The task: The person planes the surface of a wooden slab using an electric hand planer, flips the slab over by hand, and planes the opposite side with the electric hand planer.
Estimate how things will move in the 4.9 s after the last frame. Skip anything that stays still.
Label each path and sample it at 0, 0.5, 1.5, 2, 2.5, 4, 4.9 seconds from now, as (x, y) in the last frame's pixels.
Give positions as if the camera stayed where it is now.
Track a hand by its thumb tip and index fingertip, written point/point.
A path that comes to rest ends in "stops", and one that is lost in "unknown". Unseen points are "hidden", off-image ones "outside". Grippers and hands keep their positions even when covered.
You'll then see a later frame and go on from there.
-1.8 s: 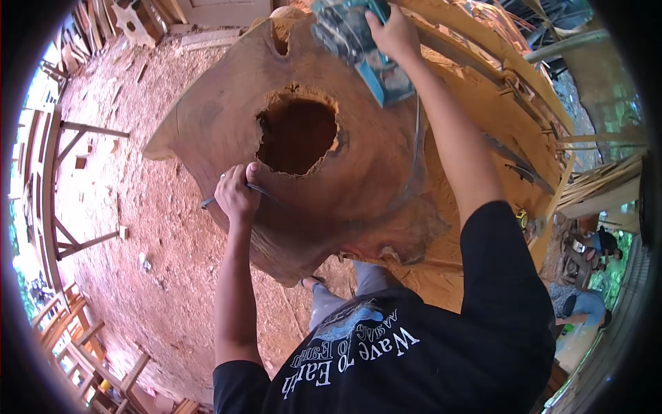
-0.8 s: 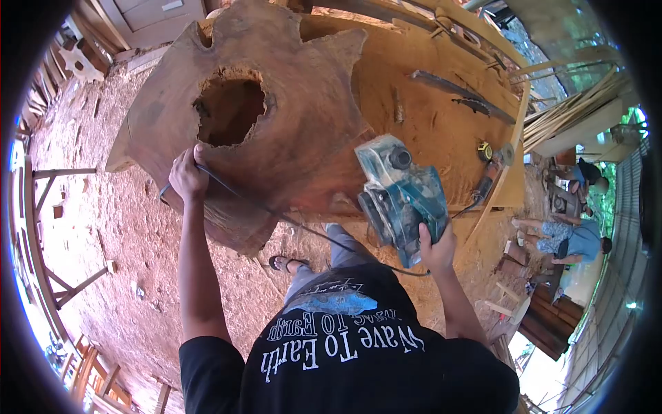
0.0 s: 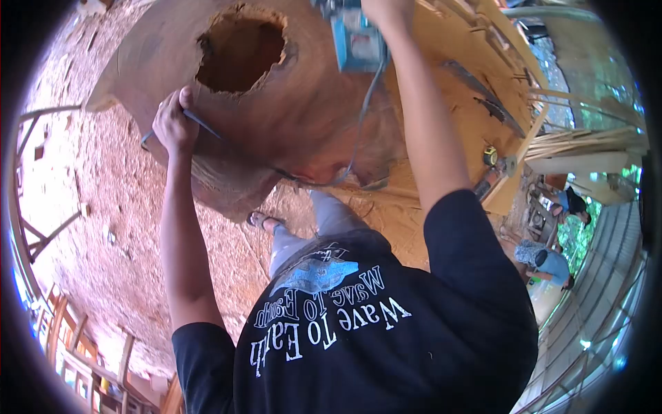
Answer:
teal electric hand planer: (354, 19) (346, 40) (368, 135) hidden hidden (277, 10) (289, 148)
black power cord: (225, 140) (230, 135) (270, 166) hidden hidden (218, 135) (224, 194)
right hand: outside outside (386, 136)/(408, 131) unknown

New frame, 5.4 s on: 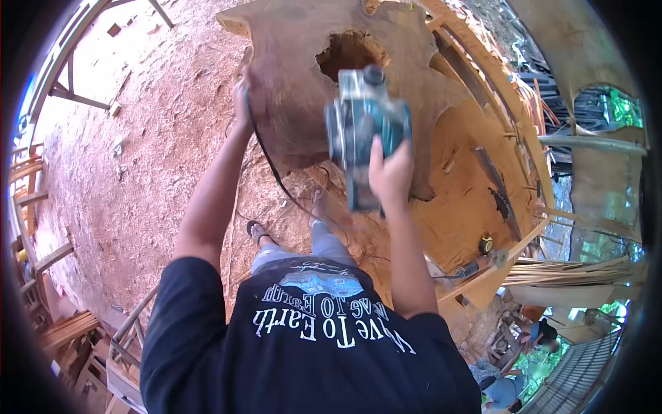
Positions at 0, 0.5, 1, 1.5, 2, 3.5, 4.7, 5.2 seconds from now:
teal electric hand planer: (367, 132) (352, 133) (337, 102) (345, 130) (330, 83) (371, 160) (338, 108) (339, 156)
black power cord: (274, 174) (284, 185) (284, 189) (272, 240) (270, 219) (293, 224) (287, 207) (269, 242)
left hand: (248, 68)/(258, 87) (241, 108)/(248, 116) (217, 118)/(237, 130) (187, 203)/(209, 209) (200, 190)/(222, 197) (231, 165)/(251, 176) (224, 156)/(235, 163) (205, 220)/(217, 228)
right hand: (376, 138)/(391, 137) (363, 150)/(381, 144) (343, 99)/(362, 95) (355, 140)/(370, 132) (327, 80)/(342, 74) (384, 174)/(400, 163) (343, 114)/(353, 105) (354, 182)/(360, 164)

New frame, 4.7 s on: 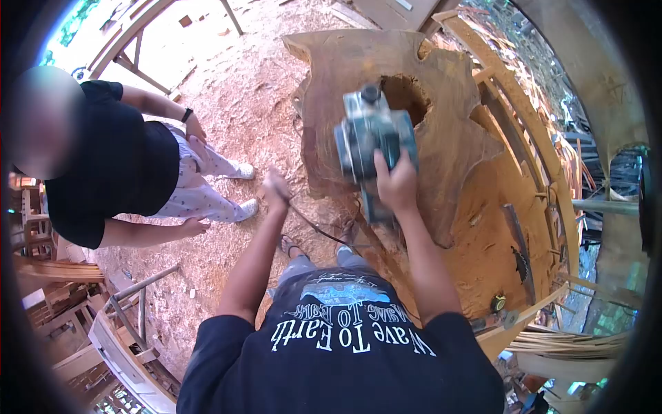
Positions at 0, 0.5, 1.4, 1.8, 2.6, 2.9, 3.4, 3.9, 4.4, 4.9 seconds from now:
teal electric hand planer: (374, 147) (367, 190) (384, 179) (404, 190) (420, 126) (423, 109) (422, 112) (415, 198) (434, 147) (446, 76)
black power cord: (316, 228) (292, 255) (297, 235) (322, 182) (339, 169) (331, 172) (331, 177) (334, 183) (337, 187) (345, 165)
left hand: (269, 168)/(278, 177) (237, 220)/(247, 230) (252, 174)/(268, 188) (288, 84)/(295, 97) (317, 77)/(307, 91) (316, 78)/(306, 92) (316, 76)/(307, 94) (311, 80)/(304, 87) (316, 80)/(308, 87) (320, 79)/(308, 87)
right hand: (377, 153)/(388, 146) (375, 216)/(385, 201) (383, 200)/(397, 190) (403, 207)/(416, 205) (428, 134)/(439, 130) (427, 108)/(436, 108) (421, 115)/(430, 110) (408, 219)/(423, 217) (435, 154)/(447, 157) (454, 71)/(463, 78)

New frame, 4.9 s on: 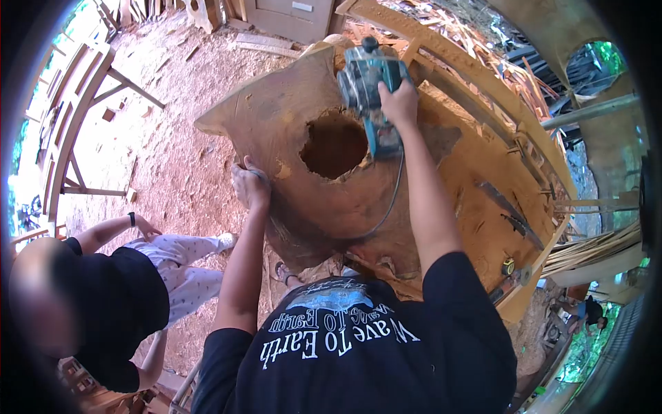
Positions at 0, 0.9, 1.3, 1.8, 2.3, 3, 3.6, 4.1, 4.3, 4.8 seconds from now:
teal electric hand planer: (372, 91) (386, 246) (375, 249) (344, 179) (368, 248) (437, 284) (456, 342) (470, 314) (475, 288) (484, 234)
irregular wooden slab with a hole: (333, 168) (333, 168) (333, 168) (333, 168) (333, 168) (333, 168) (334, 160) (335, 177) (338, 181) (340, 181)
black power cord: (310, 230) (308, 269) (313, 282) (318, 271) (306, 306) (366, 301) (409, 304) (441, 303) stops
left hand: (247, 158)/(241, 168) (236, 184)/(243, 183) (249, 209)/(259, 210) (252, 206)/(259, 209) (271, 318)/(272, 320) (368, 285)/(367, 276) (433, 255)/(438, 245) (417, 282)/(421, 270) (417, 287)/(420, 273) (346, 281)/(340, 285)
right hand: (379, 83)/(392, 84) (393, 272)/(401, 259) (385, 279)/(391, 266) (353, 195)/(362, 185) (370, 271)/(370, 258) (440, 309)/(449, 296) (455, 357)/(465, 351) (470, 328)/(480, 320) (482, 297)/(490, 286) (490, 248)/(495, 235)

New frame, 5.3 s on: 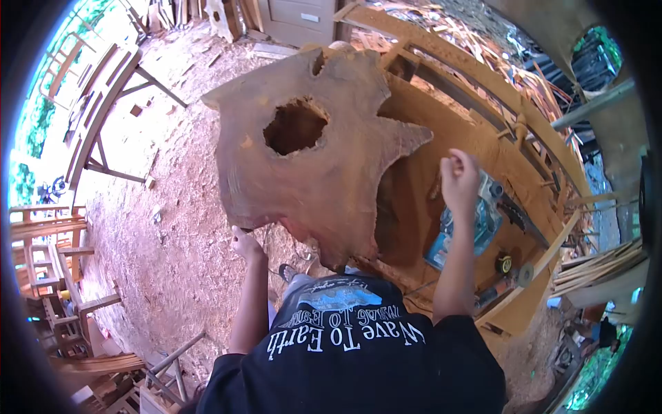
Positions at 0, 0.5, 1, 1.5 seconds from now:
irregular wooden slab with a hole: (308, 153) (304, 152) (299, 161) (296, 174)
left hand: (234, 225)/(243, 230) (229, 214)/(234, 220) (216, 207)/(222, 212) (207, 203)/(221, 209)
right hand: (445, 161)/(454, 152) (391, 118)/(403, 124) (390, 144)/(402, 149) (364, 230)/(380, 233)

